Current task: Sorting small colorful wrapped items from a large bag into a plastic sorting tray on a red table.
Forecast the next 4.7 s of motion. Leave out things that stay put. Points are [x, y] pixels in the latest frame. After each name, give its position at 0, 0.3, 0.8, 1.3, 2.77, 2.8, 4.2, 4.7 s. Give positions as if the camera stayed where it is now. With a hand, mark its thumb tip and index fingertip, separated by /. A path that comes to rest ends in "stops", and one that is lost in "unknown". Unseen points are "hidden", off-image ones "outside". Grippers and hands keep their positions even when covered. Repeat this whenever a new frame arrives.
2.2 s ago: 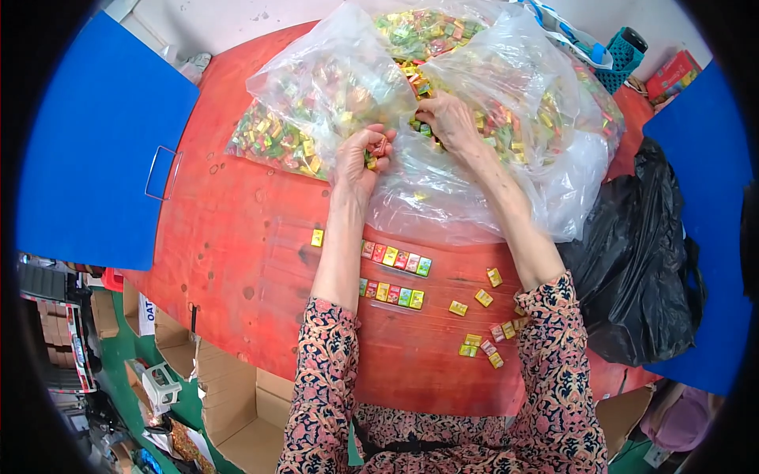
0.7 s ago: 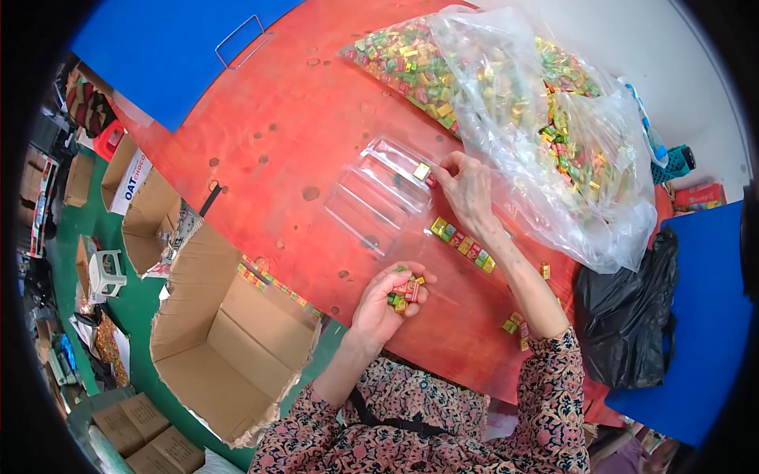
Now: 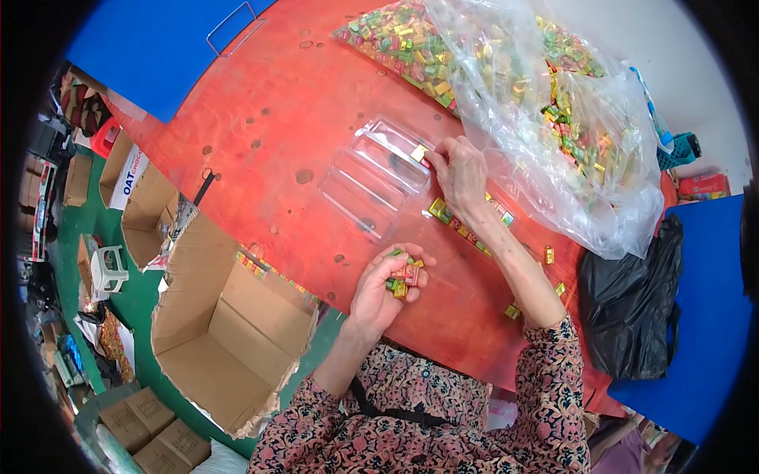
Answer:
left hand: [400, 254]/[417, 251] [400, 255]/[417, 250] [389, 244]/[420, 243] [374, 240]/[417, 244] stops
right hand: [433, 151]/[441, 152] [438, 160]/[440, 160] [438, 187]/[439, 182] [407, 273]/[404, 258] [431, 289]/[426, 281] [431, 289]/[426, 282] [411, 133]/[411, 132] [436, 149]/[439, 148]

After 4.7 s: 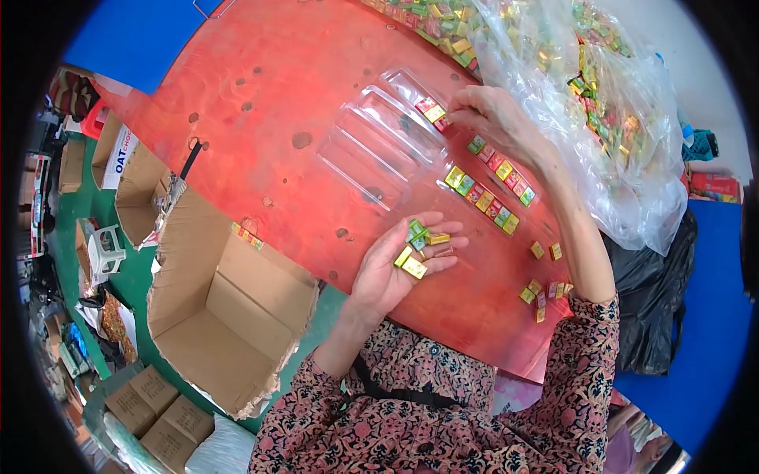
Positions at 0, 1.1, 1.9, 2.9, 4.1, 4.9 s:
green wrapped candy: hidden hidden hidden [420, 239] [451, 134] [450, 135]
right hand: [455, 111]/[457, 111] [419, 88]/[419, 82] [420, 88]/[413, 80] [434, 251]/[430, 239] [472, 135]/[463, 128] [466, 125]/[468, 121]

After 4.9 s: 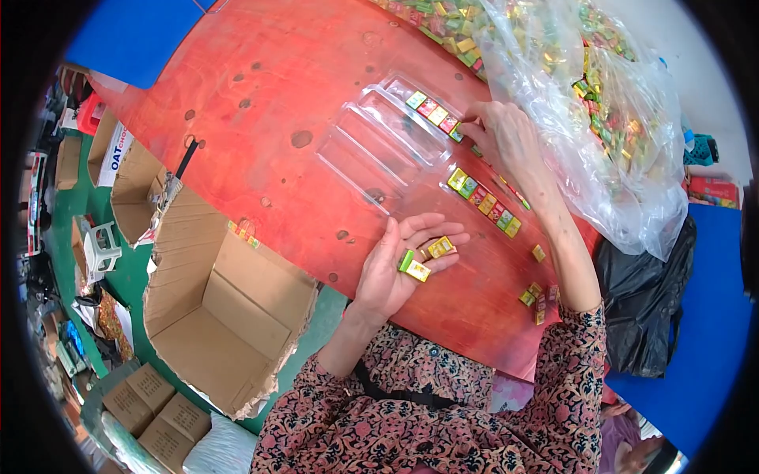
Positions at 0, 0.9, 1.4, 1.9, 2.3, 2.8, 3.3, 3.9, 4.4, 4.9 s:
first handful of wrapped candies: [426, 257] [416, 265] hidden hidden hidden hidden hidden hidden [362, 66] [387, 80]
clear plastic tray: [385, 141] [385, 141] [385, 141] [392, 133] [394, 134] [394, 135] [396, 134] [396, 134] [401, 140] [401, 140]
yellow wrapped candy: [438, 115] [441, 109] [432, 106] [424, 91] [431, 97] stops
red wrapped candy: [448, 124] [448, 120] [441, 116] [434, 100] [443, 105] stops
red wrapped candy: [427, 107] [433, 100] [423, 97] [413, 84] [419, 90] stops
green wrapped candy: [416, 100] [423, 90] [415, 87] [403, 77] [408, 83] stops
green wrapped candy: [457, 134] [455, 131] [451, 126] [444, 108] [454, 113] stops
yellow wrapped candy: hidden hidden hidden hidden hidden hidden hidden hidden [372, 63] [401, 78]
left hand: [390, 214]/[444, 216] [393, 217]/[436, 224] [389, 42]/[380, 47] [397, 62]/[384, 63] [395, 68]/[385, 65] [397, 74]/[378, 65] [398, 76]/[377, 67] [399, 74]/[377, 67] [365, 27]/[381, 48] [380, 36]/[400, 53]
right hand: [473, 124]/[475, 120] [468, 122]/[475, 121] [474, 151]/[464, 144] [464, 135]/[459, 132] [469, 103]/[462, 110] [471, 112]/[467, 102] [461, 107]/[467, 105] [470, 114]/[473, 111] [441, 89]/[438, 89] [417, 67]/[418, 62]

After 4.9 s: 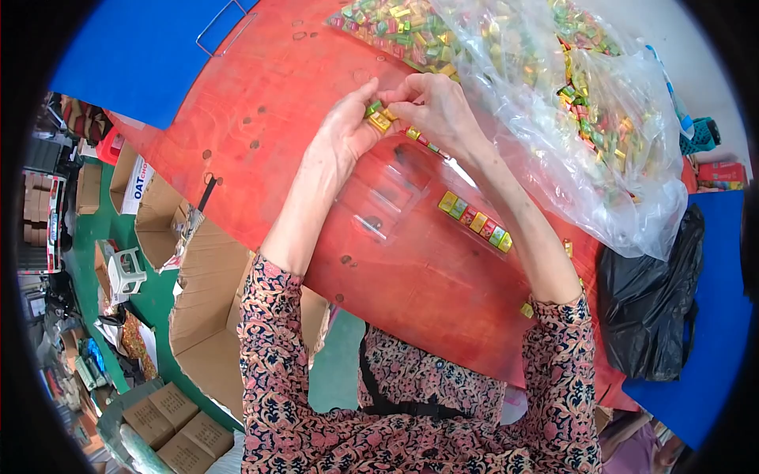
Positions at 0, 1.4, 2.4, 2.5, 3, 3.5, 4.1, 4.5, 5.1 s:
first handful of wrapped candies: [378, 116] [349, 115] [311, 178] [312, 178] [324, 188] hidden hidden hidden hidden
green wrapped candy: hidden hidden [312, 167] [313, 167] [326, 170] [337, 161] [361, 172] [375, 179] [376, 170]
left hand: [367, 76]/[386, 89] [372, 89]/[373, 90] [309, 136]/[330, 145] [308, 136]/[331, 146] [316, 150]/[342, 156] [345, 164]/[349, 158] [370, 165]/[365, 159] stops
right hand: [400, 103]/[401, 98] [386, 105]/[390, 102] [392, 169]/[396, 172] [392, 170]/[396, 173] [386, 180]/[400, 178] [412, 162]/[407, 155] [405, 179]/[411, 179] [400, 180]/[406, 174] [400, 180]/[403, 176]

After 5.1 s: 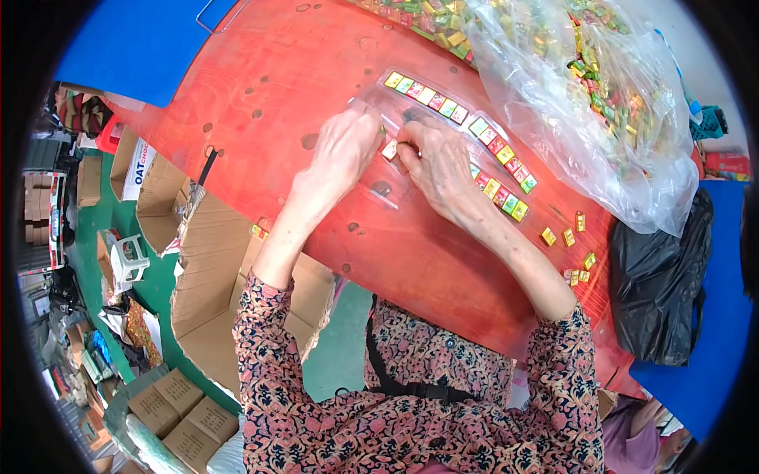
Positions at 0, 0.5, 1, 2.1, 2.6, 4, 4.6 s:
second handful of wrapped candies: hidden hidden hidden hidden hidden [543, 49] [531, 65]
left hand: [373, 137]/[367, 129] [376, 136]/[370, 127] [380, 139]/[370, 130] [436, 114]/[427, 116] [515, 27]/[518, 22] [543, 26]/[559, 37] [539, 37]/[550, 52]
right hand: [407, 146]/[410, 142] [407, 145]/[408, 140] [399, 138]/[407, 137] [574, 83]/[578, 77] [512, 62]/[517, 60] [609, 59]/[602, 51] [576, 81]/[573, 76]

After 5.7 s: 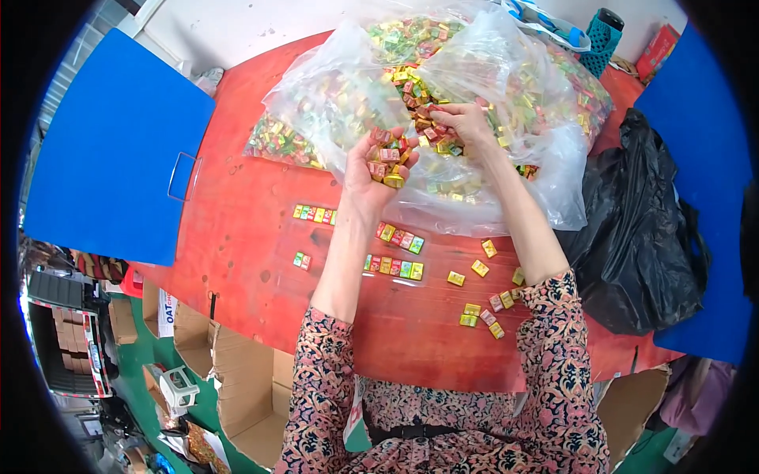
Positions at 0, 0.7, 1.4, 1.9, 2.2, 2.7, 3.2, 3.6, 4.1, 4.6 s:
second handful of wrapped candies: [389, 158] [392, 173] [368, 301] [328, 338] stops
red wrapped candy: [425, 113] [404, 137] [371, 238] [361, 294] [331, 264] [314, 263] stops
red wrapped candy: hidden [436, 155] [397, 261] [386, 291] [381, 305] stops
left hand: [373, 132]/[395, 128] [383, 143]/[403, 140] [344, 274]/[368, 271] [306, 321]/[324, 313] stops
right hand: [428, 114]/[426, 112] [417, 136]/[411, 133] [374, 243]/[369, 244] [370, 297]/[366, 289] [339, 267]/[339, 257] [322, 260]/[324, 254] [334, 257]/[338, 252] [321, 256]/[313, 253] [317, 265]/[312, 262] [306, 261]/[302, 254]

